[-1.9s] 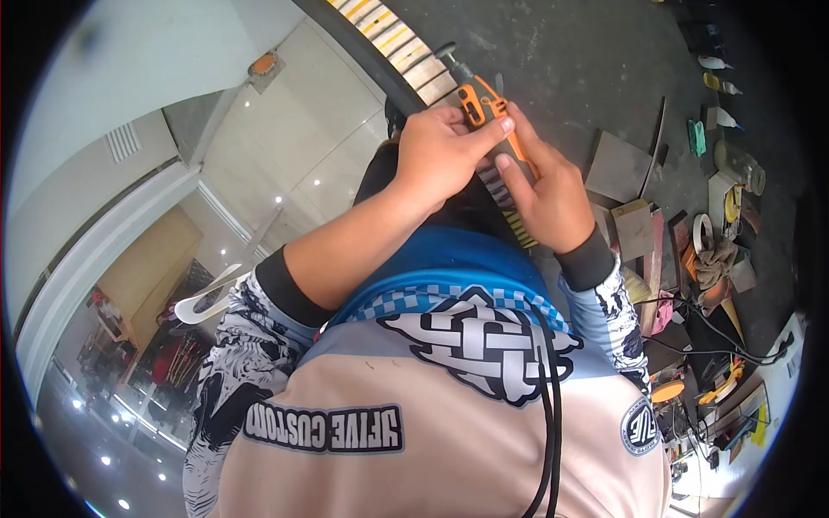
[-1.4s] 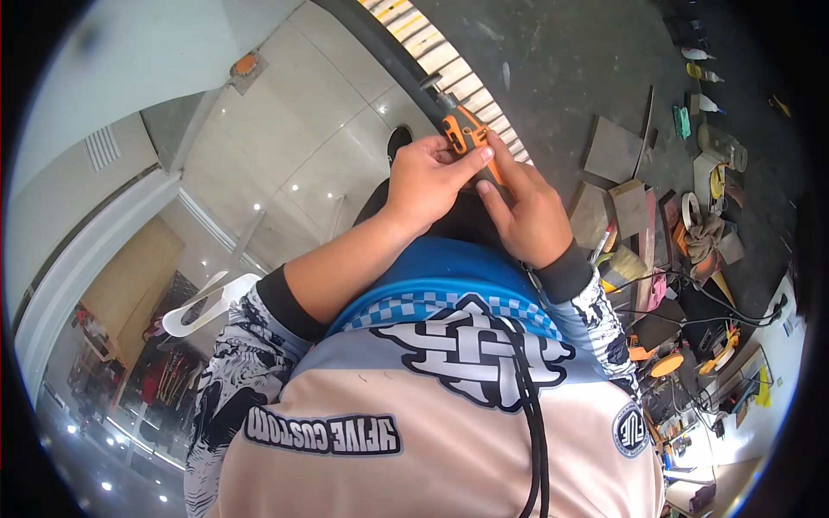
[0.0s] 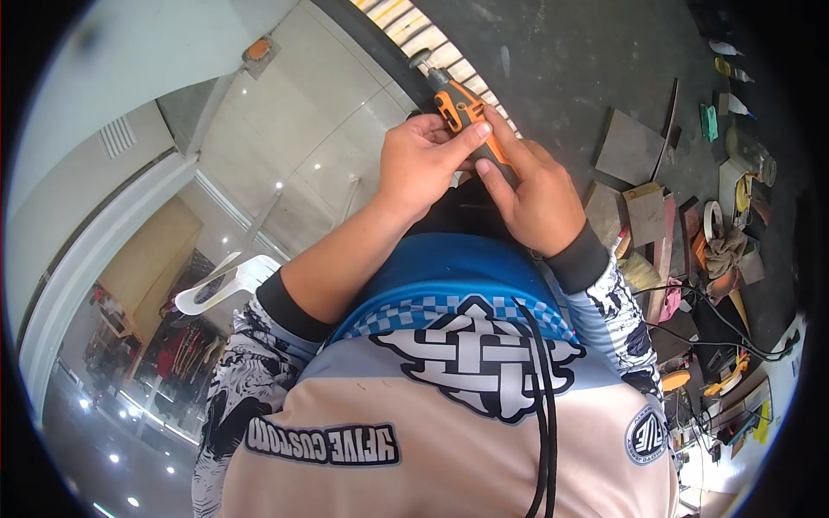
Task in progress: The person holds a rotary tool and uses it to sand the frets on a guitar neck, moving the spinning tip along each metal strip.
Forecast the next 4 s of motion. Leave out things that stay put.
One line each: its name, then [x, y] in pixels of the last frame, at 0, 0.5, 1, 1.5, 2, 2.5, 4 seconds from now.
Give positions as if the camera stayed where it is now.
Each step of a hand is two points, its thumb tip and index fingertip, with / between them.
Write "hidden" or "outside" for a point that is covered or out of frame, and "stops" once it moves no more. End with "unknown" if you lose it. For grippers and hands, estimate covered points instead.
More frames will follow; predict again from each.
orange and grey rotary tool: [469, 122] [501, 105] [481, 144] [467, 148] [465, 147] [473, 140] [481, 179]
left hand: [481, 122]/[473, 124] [515, 105]/[502, 108] [494, 143]/[484, 145] [479, 148]/[470, 149] [478, 148]/[468, 147] [486, 142]/[475, 142] [496, 181]/[483, 176]
right hand: [484, 167]/[488, 107] [510, 149]/[520, 91] [495, 190]/[503, 127] [480, 196]/[487, 133] [480, 194]/[486, 133] [488, 185]/[493, 126] [496, 224]/[506, 165]

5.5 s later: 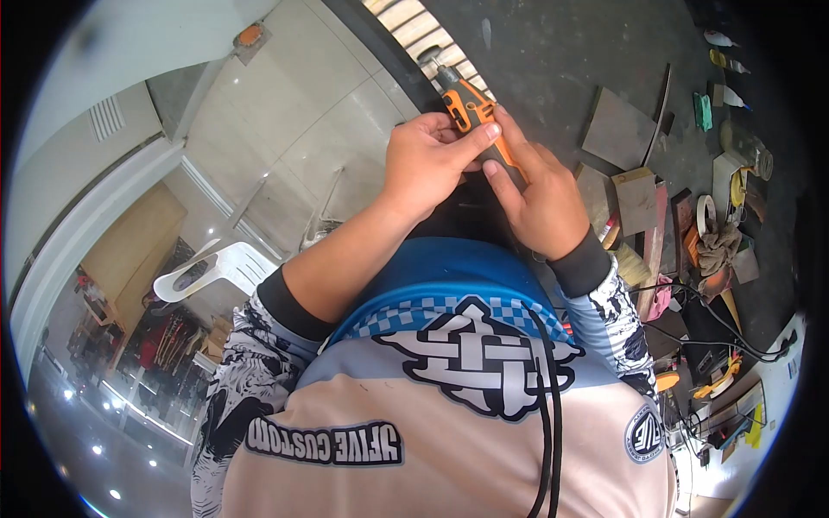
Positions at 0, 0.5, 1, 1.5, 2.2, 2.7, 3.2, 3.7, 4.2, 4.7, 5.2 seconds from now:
orange and grey rotary tool: [479, 123] [507, 110] [505, 154] [472, 157] [479, 148] [504, 135] [527, 130] [486, 179] [484, 165] [489, 161] [516, 147]
left hand: [493, 125]/[481, 127] [521, 111]/[506, 117] [517, 163]/[505, 155] [486, 161]/[477, 158] [493, 151]/[481, 150] [520, 138]/[505, 136] [543, 135]/[523, 134] [495, 187]/[489, 180] [495, 169]/[485, 164] [502, 165]/[491, 164] [531, 152]/[511, 149]
right hand: [490, 169]/[499, 107] [514, 152]/[528, 96] [512, 202]/[527, 142] [483, 202]/[491, 142] [489, 194]/[498, 135] [514, 180]/[525, 122] [532, 173]/[549, 119] [490, 224]/[503, 168] [492, 209]/[502, 154] [497, 204]/[509, 150] [522, 189]/[536, 135]

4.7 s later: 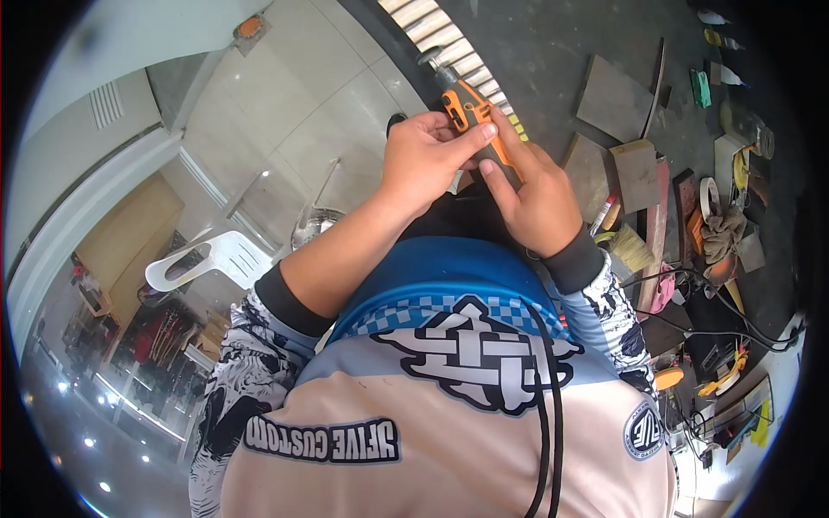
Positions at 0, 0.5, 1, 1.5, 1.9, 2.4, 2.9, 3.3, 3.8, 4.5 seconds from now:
orange and grey rotary tool: [477, 122] [504, 107] [524, 110] [482, 151] [481, 142] [482, 141] [494, 132] [515, 125] [536, 128] [485, 158]
left hand: [490, 124]/[480, 128] [521, 111]/[501, 114] [540, 117]/[519, 117] [494, 158]/[484, 154] [490, 145]/[479, 142] [494, 144]/[482, 146] [509, 136]/[493, 133] [530, 128]/[511, 128] [555, 135]/[532, 133] [497, 163]/[489, 158]
right hand: [486, 166]/[496, 108] [513, 149]/[525, 93] [529, 155]/[544, 100] [492, 197]/[502, 138] [491, 190]/[502, 130] [492, 188]/[502, 128] [505, 177]/[515, 119] [525, 167]/[538, 112] [540, 174]/[556, 120] [496, 203]/[504, 147]

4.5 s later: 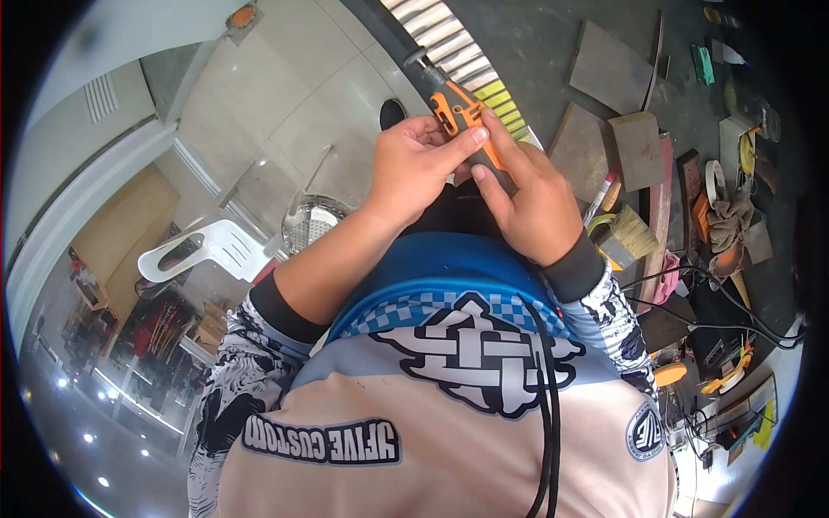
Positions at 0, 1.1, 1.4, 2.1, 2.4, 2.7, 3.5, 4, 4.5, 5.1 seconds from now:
orange and grey rotary tool: [466, 124] [489, 110] [507, 101] [497, 144] [477, 140] [476, 136] [488, 126] [519, 112] [510, 144] [481, 148]
left hand: [478, 129]/[472, 127] [506, 115]/[489, 113] [524, 106]/[504, 107] [518, 149]/[503, 148] [490, 144]/[480, 144] [489, 139]/[478, 138] [502, 134]/[485, 134] [537, 117]/[517, 117] [528, 154]/[511, 150] [493, 154]/[480, 151]
right hand: [479, 174]/[486, 110] [501, 158]/[513, 96] [517, 147]/[530, 88] [504, 198]/[523, 133] [486, 191]/[498, 127] [488, 186]/[498, 123] [499, 177]/[511, 114] [525, 159]/[543, 100] [520, 199]/[537, 136] [491, 196]/[502, 136]

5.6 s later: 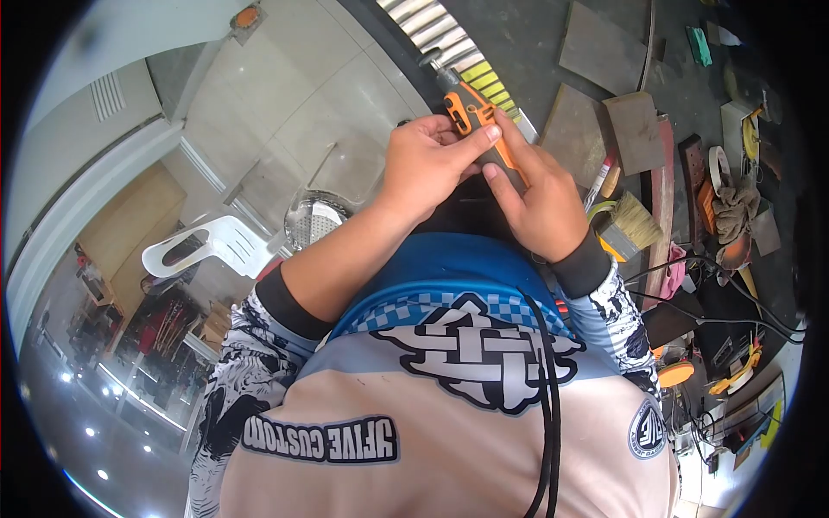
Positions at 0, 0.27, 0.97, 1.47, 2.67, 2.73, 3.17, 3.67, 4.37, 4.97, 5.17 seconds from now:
orange and grey rotary tool: [479, 122] [491, 116] [531, 110] [488, 165] [483, 136] [485, 135] [511, 123] [535, 119] [487, 156] [490, 146] [496, 143]
left hand: [495, 127]/[481, 131] [508, 120]/[491, 125] [547, 119]/[527, 121] [499, 174]/[491, 164] [495, 141]/[486, 136] [499, 139]/[489, 135] [526, 129]/[511, 126] [551, 130]/[530, 128] [499, 160]/[493, 156] [502, 154]/[492, 149] [509, 151]/[499, 147]
right hand: [491, 172]/[500, 110] [502, 166]/[514, 105] [536, 158]/[555, 98] [492, 208]/[511, 141] [493, 176]/[504, 118] [495, 175]/[506, 117] [520, 163]/[531, 109] [542, 163]/[549, 113] [496, 198]/[508, 139] [500, 189]/[511, 131] [505, 185]/[517, 128]

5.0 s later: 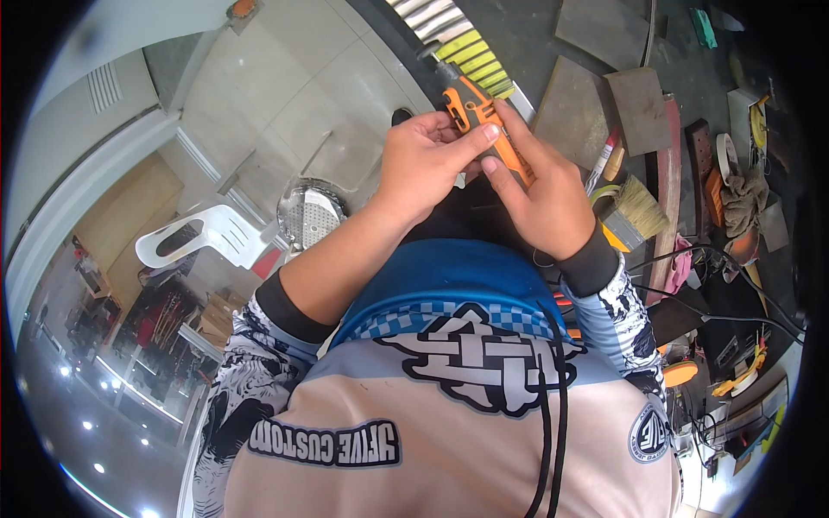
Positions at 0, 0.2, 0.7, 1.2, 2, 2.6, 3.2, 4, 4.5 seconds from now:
orange and grey rotary tool: [478, 118] [485, 114] [503, 106] [533, 95] [486, 146] [480, 134] [498, 124] [542, 112] [491, 157]
left hand: [491, 126]/[482, 123] [498, 122]/[489, 121] [517, 116]/[503, 116] [550, 105]/[528, 106] [497, 156]/[492, 148] [493, 143]/[487, 139] [510, 136]/[497, 130] [558, 125]/[537, 123] [501, 168]/[496, 158]
right hand: [489, 164]/[500, 100] [494, 160]/[507, 97] [512, 150]/[528, 90] [543, 138]/[550, 88] [493, 193]/[509, 129] [491, 182]/[504, 117] [505, 171]/[520, 109] [548, 159]/[559, 105] [500, 203]/[515, 139]

